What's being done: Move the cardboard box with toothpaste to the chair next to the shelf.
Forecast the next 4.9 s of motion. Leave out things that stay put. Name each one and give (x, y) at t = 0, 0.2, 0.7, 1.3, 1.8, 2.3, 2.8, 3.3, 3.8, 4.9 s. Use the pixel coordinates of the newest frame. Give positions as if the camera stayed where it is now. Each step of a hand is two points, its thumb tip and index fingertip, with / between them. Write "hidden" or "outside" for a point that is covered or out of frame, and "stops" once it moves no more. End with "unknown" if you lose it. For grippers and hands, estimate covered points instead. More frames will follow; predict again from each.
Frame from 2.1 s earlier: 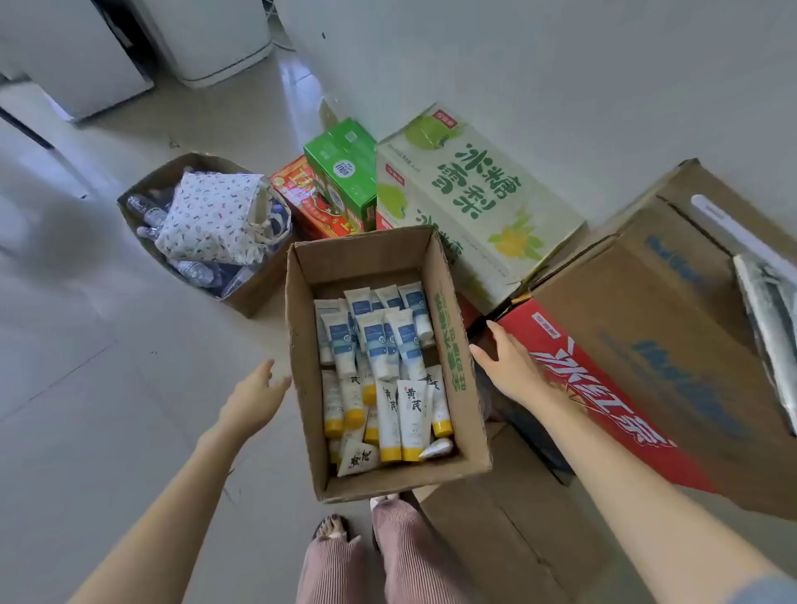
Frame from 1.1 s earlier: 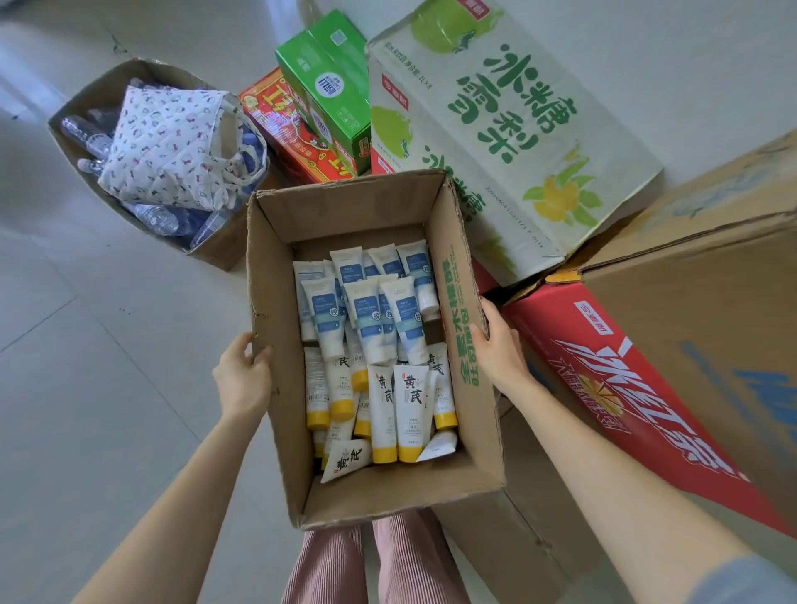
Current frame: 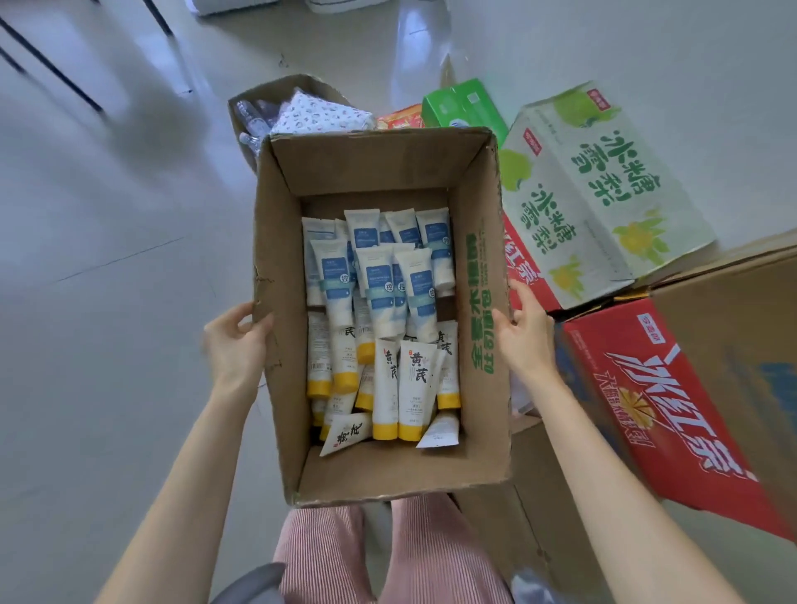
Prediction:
open cardboard box of toothpaste: (381, 318) (284, 347) outside outside hidden hidden hidden hidden hidden hidden
left hand: (274, 314)/(261, 301) (157, 365)/(140, 348) outside outside unknown
right hand: (494, 312)/(503, 278) (414, 320)/(423, 281) (36, 474)/(11, 426) outside unknown

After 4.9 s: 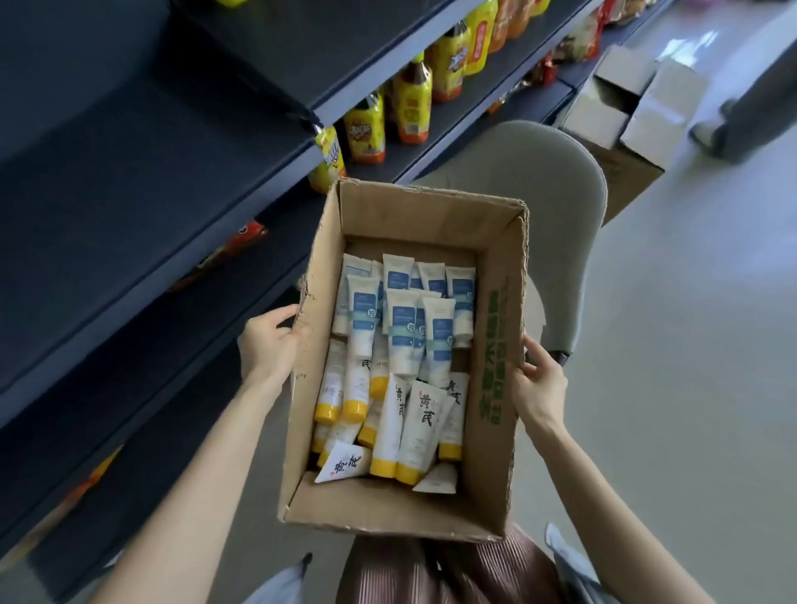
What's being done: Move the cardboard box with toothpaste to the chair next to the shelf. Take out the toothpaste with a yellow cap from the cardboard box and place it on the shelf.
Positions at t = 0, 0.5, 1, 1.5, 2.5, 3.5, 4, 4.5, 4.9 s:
open cardboard box of toothpaste: (406, 361) (433, 340) (434, 344) (438, 332) (448, 318) stops
white toothpaste tube with yellow cap: (421, 431) (421, 431) (421, 431) (421, 431) (436, 381) (420, 323) (373, 336) (322, 324) (324, 324)
white toothpaste tube with yellow cap: hidden hidden hidden hidden hidden (404, 325) (404, 325) (433, 366) (431, 363)
left hand: (307, 331)/(296, 305) (359, 293)/(347, 278) (357, 300)/(346, 289) (359, 287)/(356, 272) (371, 346)/(372, 329) (384, 339)/(382, 335) (376, 332)/(377, 325) (326, 314)/(328, 312) (328, 314)/(332, 309)
right hand: (512, 364)/(514, 329) (523, 338)/(528, 310) (519, 338)/(518, 311) (516, 328)/(518, 305) (436, 377)/(454, 365) (412, 332)/(422, 322) (371, 351)/(383, 343) (436, 383)/(457, 379) (430, 388)/(450, 382)

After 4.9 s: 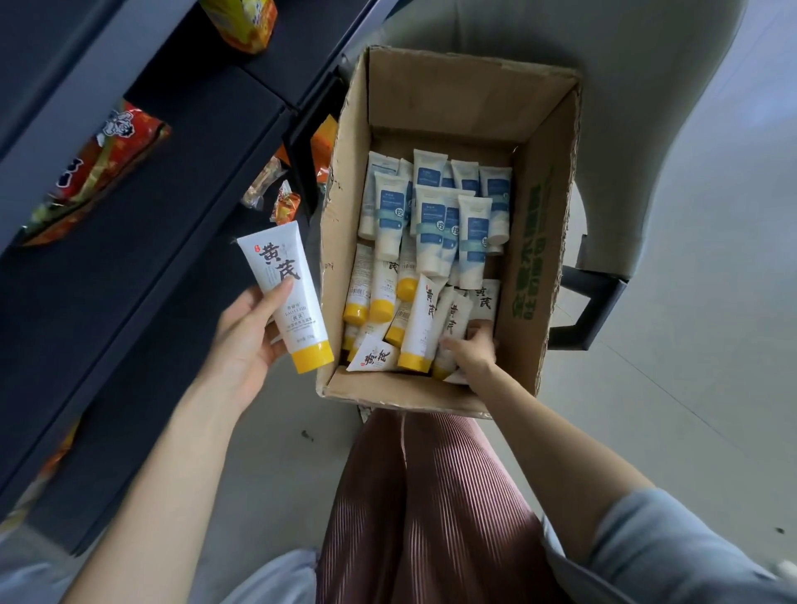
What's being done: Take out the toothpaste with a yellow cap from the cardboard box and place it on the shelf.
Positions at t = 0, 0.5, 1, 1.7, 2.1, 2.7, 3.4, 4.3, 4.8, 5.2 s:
white toothpaste tube with yellow cap: (288, 296) (287, 304) (216, 366) hidden hidden hidden hidden hidden hidden hidden
white toothpaste tube with yellow cap: (453, 333) (453, 329) (385, 303) hidden hidden hidden hidden hidden hidden hidden
left hand: (291, 280)/(296, 271) (291, 285)/(297, 274) (211, 346)/(230, 322) unknown
right hand: (441, 339)/(465, 326) (453, 330)/(465, 321) (405, 262)/(389, 253) unknown

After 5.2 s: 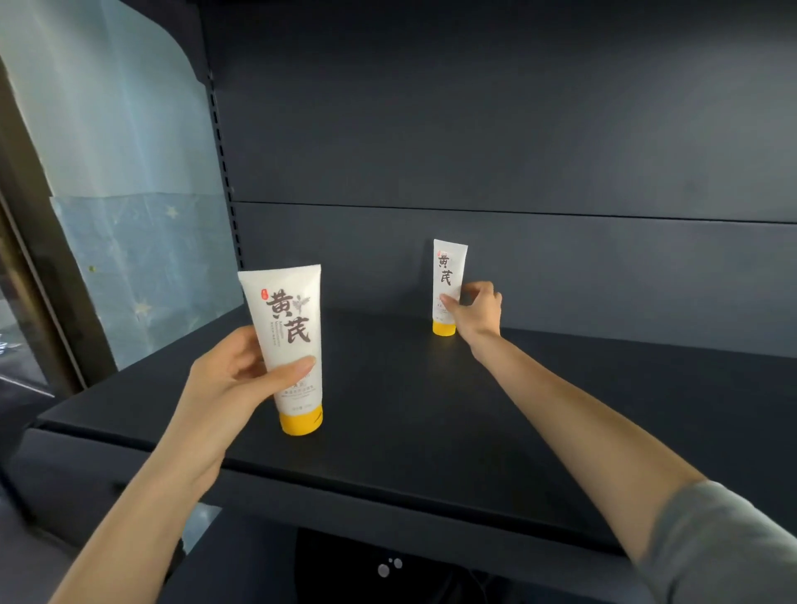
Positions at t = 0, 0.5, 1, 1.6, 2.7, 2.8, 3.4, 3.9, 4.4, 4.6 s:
white toothpaste tube with yellow cap: (289, 349) (368, 290) (415, 287) (488, 283) (485, 290) (485, 290) (485, 290) (485, 290) (485, 290) hidden
left hand: (310, 365)/(299, 324) (386, 305)/(371, 270) (425, 301)/(411, 278) (364, 366)/(350, 311) (363, 365)/(358, 318) (365, 370)/(362, 321) (417, 418)/(414, 343) (610, 531)/(565, 412) unknown
right hand: (444, 296)/(467, 288) (401, 303)/(399, 267) (399, 342)/(429, 268) (472, 308)/(498, 284) (495, 307)/(520, 283) (502, 318)/(528, 289) (719, 514)/(775, 422) outside unknown

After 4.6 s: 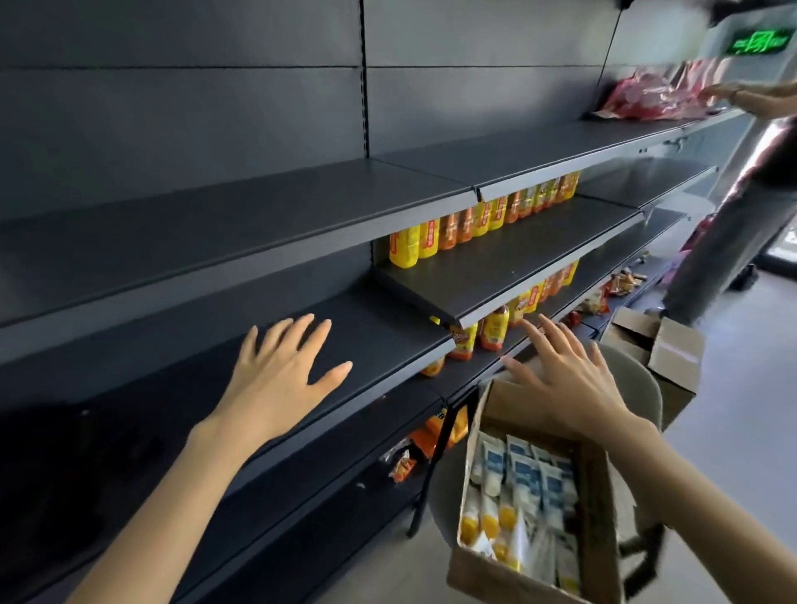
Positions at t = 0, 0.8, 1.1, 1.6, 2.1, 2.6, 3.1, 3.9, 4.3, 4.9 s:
white toothpaste tube with yellow cap: hidden (520, 540) (520, 540) (521, 533) (516, 535) (513, 438) (472, 426) (436, 424) (433, 390) (376, 309)
white toothpaste tube with yellow cap: (483, 548) (483, 548) (483, 548) (483, 548) (483, 548) (483, 548) (483, 548) (493, 545) (511, 453) (454, 324)
left hand: (346, 363)/(327, 311) (460, 419)/(454, 392) (480, 433)/(473, 411) (478, 461)/(471, 441) (484, 454)/(478, 437) (510, 434)/(509, 426) (475, 424)/(475, 418) (440, 420)/(442, 418) (440, 386)/(441, 383) (382, 307)/(389, 295)
right hand: (506, 357)/(523, 313) (572, 470)/(599, 457) (545, 487)/(569, 488) (514, 547)/(527, 556) (501, 538)/(512, 559) (499, 463)/(514, 459) (513, 462)/(514, 465) (489, 551)/(497, 544) (513, 446)/(515, 443) (459, 303)/(460, 299)

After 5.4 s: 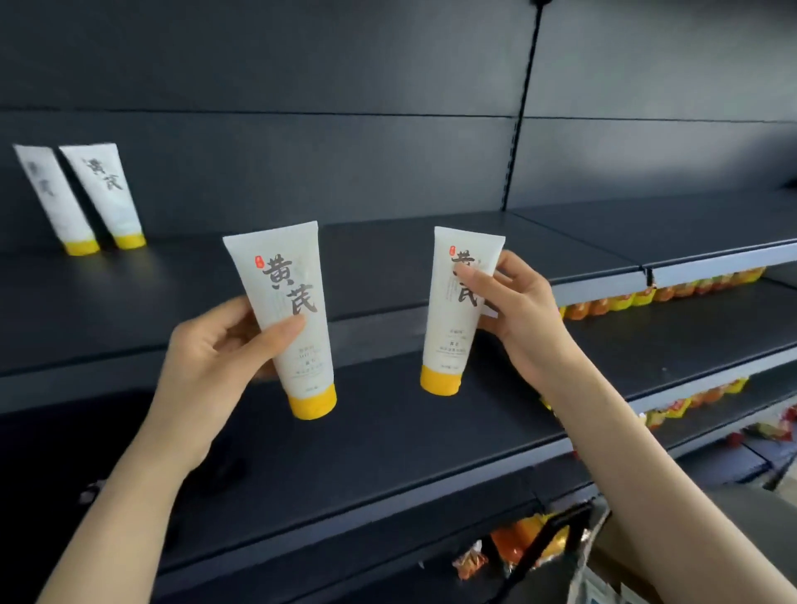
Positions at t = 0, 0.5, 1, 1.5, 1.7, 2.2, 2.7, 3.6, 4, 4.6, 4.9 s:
white toothpaste tube with yellow cap: (289, 320) outside outside outside outside outside outside outside outside (37, 210) (20, 209)
white toothpaste tube with yellow cap: (456, 310) (238, 264) (84, 227) (142, 183) (146, 191) (157, 196) (132, 193) (73, 184) stops
left hand: (297, 322)/(305, 293) outside outside outside outside outside outside outside outside outside outside
right hand: (459, 272)/(456, 262) (236, 218)/(240, 215) (81, 175)/(94, 179) (126, 147)/(147, 153) (133, 159)/(151, 166) (138, 207)/(168, 194) (127, 172)/(163, 171) outside outside/(1, 178) (23, 236)/(64, 205) (14, 215)/(77, 191)

